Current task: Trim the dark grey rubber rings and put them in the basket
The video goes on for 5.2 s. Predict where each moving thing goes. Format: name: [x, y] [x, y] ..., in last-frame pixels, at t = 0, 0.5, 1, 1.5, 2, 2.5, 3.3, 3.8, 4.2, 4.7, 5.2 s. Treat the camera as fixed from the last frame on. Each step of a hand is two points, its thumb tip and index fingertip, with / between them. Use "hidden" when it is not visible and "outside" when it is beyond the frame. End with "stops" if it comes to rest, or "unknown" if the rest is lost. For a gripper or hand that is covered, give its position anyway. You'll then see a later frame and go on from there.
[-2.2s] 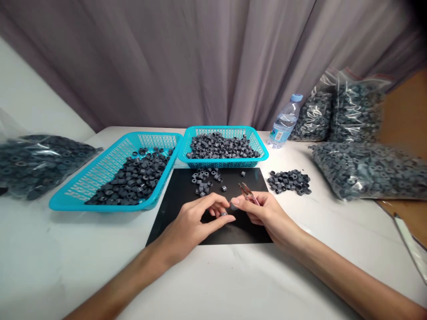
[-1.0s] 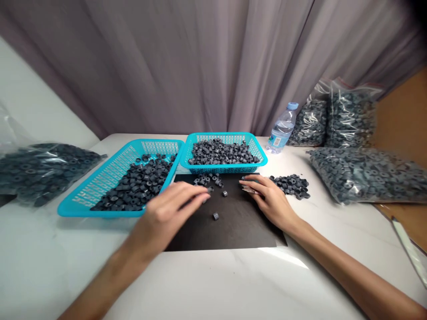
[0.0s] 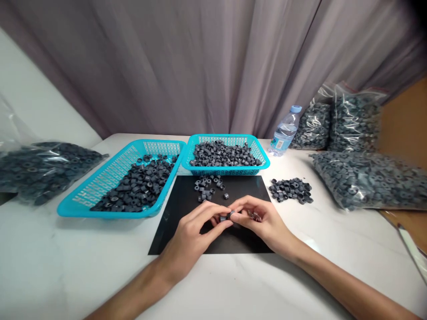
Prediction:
small metal thread snips: [252, 213] [253, 211] [252, 207] [251, 207] [248, 204] [249, 207] [249, 204] [249, 206] [250, 205] [251, 204] [252, 203]
left hand: [228, 223]/[232, 216] [228, 220]/[228, 214] [226, 222]/[230, 215] [227, 221]/[231, 217] [228, 226]/[238, 215] [230, 229]/[237, 220] [233, 215]/[233, 224] [232, 211]/[233, 227] [231, 211]/[234, 227] [223, 209]/[226, 207] [218, 209]/[225, 205]
right hand: [232, 215]/[230, 213] [234, 212]/[229, 212] [237, 212]/[228, 212] [235, 213]/[229, 214] [240, 209]/[232, 217] [237, 216]/[241, 225] [238, 213]/[232, 209] [237, 216]/[230, 214] [237, 216]/[232, 216] [236, 211]/[232, 210] [235, 212]/[233, 210]

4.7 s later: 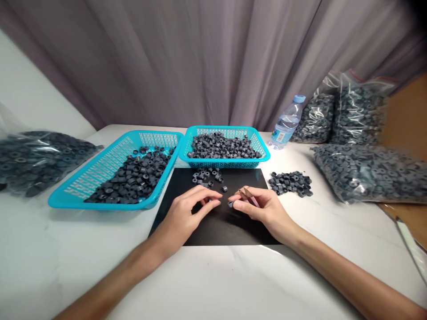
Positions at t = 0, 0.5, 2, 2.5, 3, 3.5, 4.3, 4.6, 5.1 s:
small metal thread snips: [249, 196] [250, 195] [240, 200] [235, 203] stops
dark grey rubber ring: [231, 204] [233, 204] [222, 201] [223, 202] [224, 201] [226, 204] stops
left hand: [220, 201]/[223, 200] [214, 202]/[222, 198] [225, 208]/[226, 198] [225, 210]/[226, 197] [222, 203]/[226, 196] [222, 202]/[227, 199] [223, 201]/[229, 209] [224, 202]/[232, 206] [223, 202]/[230, 196]
right hand: [233, 204]/[229, 202] [233, 205]/[230, 202] [244, 204]/[234, 184] [241, 209]/[232, 190] [243, 206]/[234, 188] stops

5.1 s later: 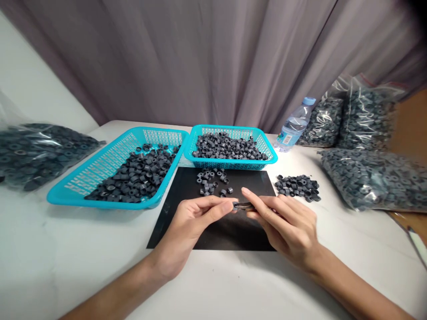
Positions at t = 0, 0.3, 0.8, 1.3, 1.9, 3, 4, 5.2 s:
small metal thread snips: [244, 206] [245, 205] [246, 206] [248, 205] [245, 208] [243, 217] stops
dark grey rubber ring: [235, 207] [236, 208] [236, 208] [236, 207] [236, 209] [235, 219] [235, 220] [235, 216]
left hand: [232, 203]/[239, 197] [234, 204]/[242, 200] [234, 204]/[242, 211] [232, 203]/[239, 201] [233, 205]/[240, 203] [235, 212]/[236, 225] [234, 214]/[240, 221] [231, 212]/[238, 214]
right hand: [253, 210]/[247, 189] [254, 210]/[249, 188] [253, 210]/[247, 188] [258, 208]/[252, 188] [253, 209]/[244, 190] [251, 217]/[243, 198] stops

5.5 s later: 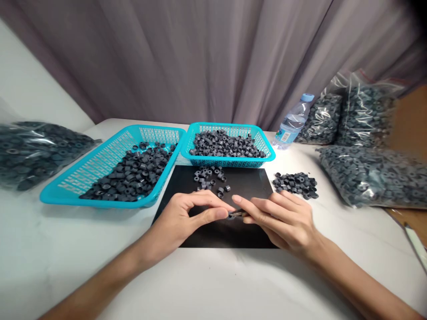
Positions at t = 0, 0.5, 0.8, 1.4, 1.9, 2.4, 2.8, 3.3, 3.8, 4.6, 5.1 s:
small metal thread snips: [240, 213] [251, 201] [245, 185] [243, 182] [242, 184] [242, 185] [242, 186] [241, 186] stops
dark grey rubber ring: hidden hidden [208, 200] [208, 200] [223, 212] [226, 219] [228, 204] [218, 197] [220, 213] hidden hidden
left hand: [227, 212]/[232, 215] [226, 209]/[231, 214] [154, 160]/[152, 162] [213, 207]/[213, 195] [220, 219]/[230, 216] [227, 224]/[232, 215] [227, 206]/[230, 203] [216, 194]/[224, 194] [221, 205]/[235, 206] [183, 178]/[187, 170] [220, 202]/[225, 191]
right hand: [249, 213]/[238, 199] [261, 204]/[247, 185] [253, 192]/[243, 178] [248, 190]/[241, 179] [248, 191]/[242, 182] [248, 192]/[242, 183] [249, 193]/[242, 184] [247, 193]/[240, 184] [247, 193]/[240, 185] stops

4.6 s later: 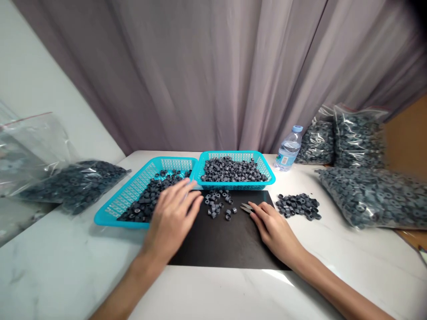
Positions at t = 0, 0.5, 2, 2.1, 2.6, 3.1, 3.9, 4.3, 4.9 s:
small metal thread snips: [247, 208] [247, 209] [257, 215] [256, 215] [254, 216] [252, 221] [257, 207] [254, 209] [242, 214]
dark grey rubber ring: hidden hidden [243, 227] [242, 227] [243, 228] [241, 229] [234, 218] [236, 219] hidden
left hand: [201, 202]/[204, 195] [231, 222]/[235, 212] [238, 235]/[241, 226] [236, 233]/[239, 228] [236, 232]/[239, 224] [241, 236]/[244, 227] [231, 214]/[233, 221] [233, 218]/[234, 222] [209, 197]/[206, 202]
right hand: [254, 215]/[248, 205] [252, 214]/[247, 205] [246, 222]/[246, 230] [246, 222]/[246, 230] [246, 223]/[250, 233] [242, 224]/[252, 236] [256, 207]/[248, 228] [252, 212]/[246, 228] [243, 217]/[232, 213]

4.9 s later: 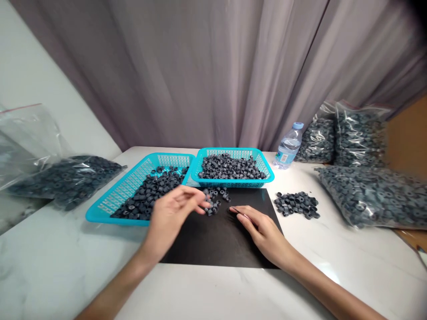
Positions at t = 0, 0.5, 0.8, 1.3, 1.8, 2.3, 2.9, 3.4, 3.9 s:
small metal thread snips: [239, 212] [247, 210] [247, 213] [253, 202] [251, 205] stops
dark grey rubber ring: [231, 210] [230, 212] [229, 215] [232, 220] [237, 225] [236, 225] [241, 227] stops
left hand: [204, 194]/[202, 198] [226, 218]/[222, 205] [231, 222]/[231, 216] [231, 225]/[233, 220] [235, 230]/[238, 226] [236, 231]/[239, 226] [239, 233]/[243, 226] [238, 232]/[239, 227] [241, 228]/[244, 224]
right hand: [240, 215]/[228, 210] [242, 212]/[230, 214] [245, 215]/[252, 242] [250, 204]/[238, 208] [249, 208]/[247, 224] [247, 209]/[248, 226] [246, 209]/[247, 226] [246, 210]/[243, 223] [248, 208]/[239, 216]

